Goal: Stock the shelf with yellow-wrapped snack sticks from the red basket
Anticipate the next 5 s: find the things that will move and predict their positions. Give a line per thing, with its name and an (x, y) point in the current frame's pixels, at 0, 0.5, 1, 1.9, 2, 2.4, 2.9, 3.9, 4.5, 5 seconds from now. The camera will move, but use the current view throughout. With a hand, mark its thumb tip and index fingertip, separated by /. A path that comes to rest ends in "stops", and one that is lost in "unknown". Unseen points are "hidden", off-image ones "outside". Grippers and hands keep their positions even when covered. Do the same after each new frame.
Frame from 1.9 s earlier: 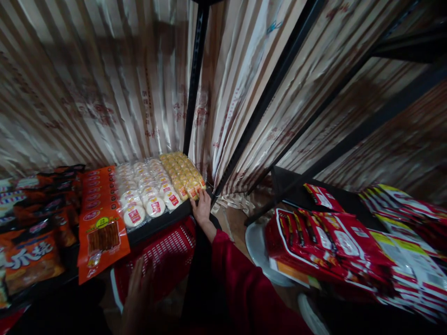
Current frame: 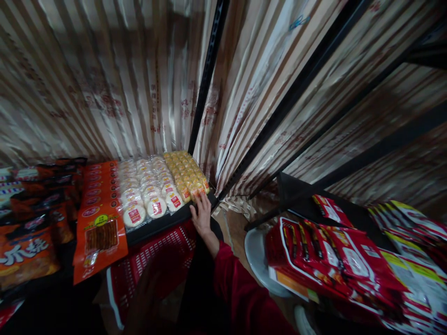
right hand: (193, 206)/(195, 195) (198, 193)/(207, 183) (195, 188)/(206, 178) (191, 190)/(203, 179) stops

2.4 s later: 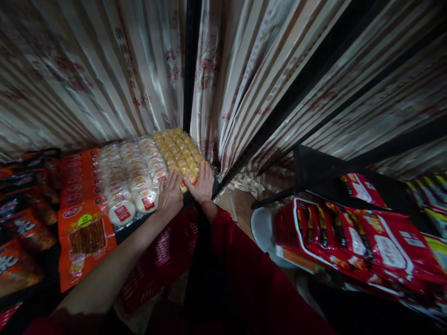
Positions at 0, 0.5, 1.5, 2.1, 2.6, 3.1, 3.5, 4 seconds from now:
left hand: (179, 191)/(181, 175) (180, 190)/(182, 176) (185, 168)/(184, 159) (192, 166)/(191, 158) (197, 165)/(195, 156) (203, 160)/(201, 155) (203, 160)/(200, 154) (184, 211)/(189, 200)

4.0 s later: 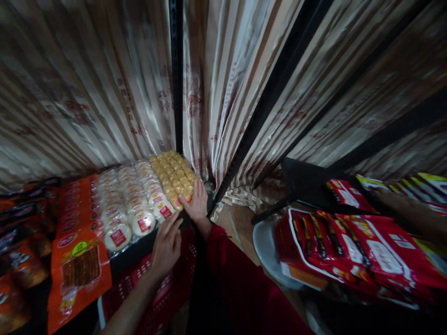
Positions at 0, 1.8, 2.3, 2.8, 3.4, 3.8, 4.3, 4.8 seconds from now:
right hand: (183, 196)/(196, 181) (198, 209)/(194, 202) (193, 215)/(189, 209) (190, 215)/(185, 208) (191, 218)/(186, 211) (191, 219)/(185, 212) (187, 218)/(178, 211) (183, 223)/(174, 216)

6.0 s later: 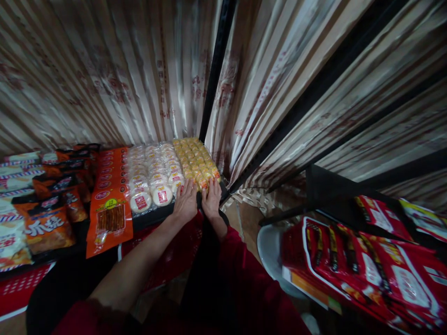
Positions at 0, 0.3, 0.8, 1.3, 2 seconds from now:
left hand: (193, 201)/(196, 184) (190, 195)/(193, 180) (194, 193)/(198, 179) (196, 193)/(201, 181) (204, 187)/(207, 177)
right hand: (205, 189)/(210, 178) (205, 189)/(210, 179) (212, 191)/(214, 182) (214, 185)/(215, 178) (212, 185)/(215, 176)

